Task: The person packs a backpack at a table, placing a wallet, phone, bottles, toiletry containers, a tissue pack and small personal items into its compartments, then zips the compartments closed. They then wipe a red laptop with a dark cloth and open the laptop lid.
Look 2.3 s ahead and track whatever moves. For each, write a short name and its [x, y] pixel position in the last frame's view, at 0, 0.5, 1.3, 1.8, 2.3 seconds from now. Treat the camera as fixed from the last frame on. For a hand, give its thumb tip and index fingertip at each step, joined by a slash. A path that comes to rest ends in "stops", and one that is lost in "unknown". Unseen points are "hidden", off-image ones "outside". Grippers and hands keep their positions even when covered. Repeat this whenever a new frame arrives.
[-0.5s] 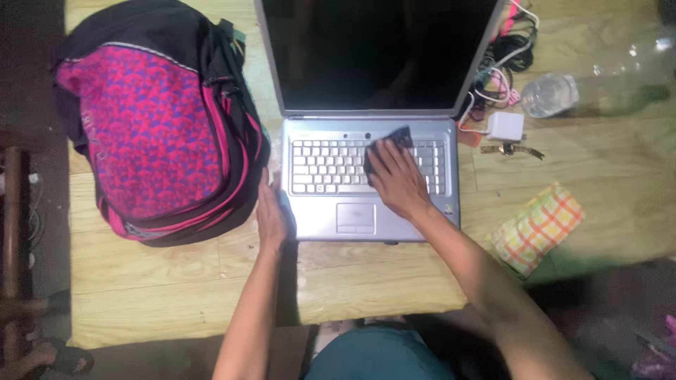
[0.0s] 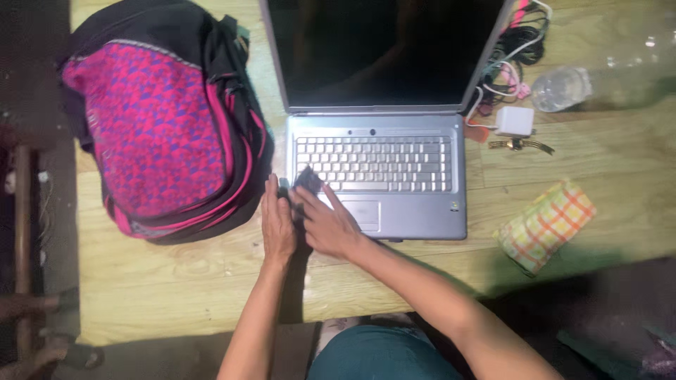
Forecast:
dark wiping cloth: [305, 187] [450, 133] [394, 130] [417, 126] [397, 198]
left hand: [283, 199]/[273, 177] [329, 201]/[307, 173] [328, 200]/[303, 172] [322, 202]/[303, 173] [311, 192]/[291, 163]
right hand: [310, 237]/[312, 222] [423, 153]/[435, 124] [364, 152]/[376, 124] [395, 149]/[400, 120] [379, 237]/[375, 206]

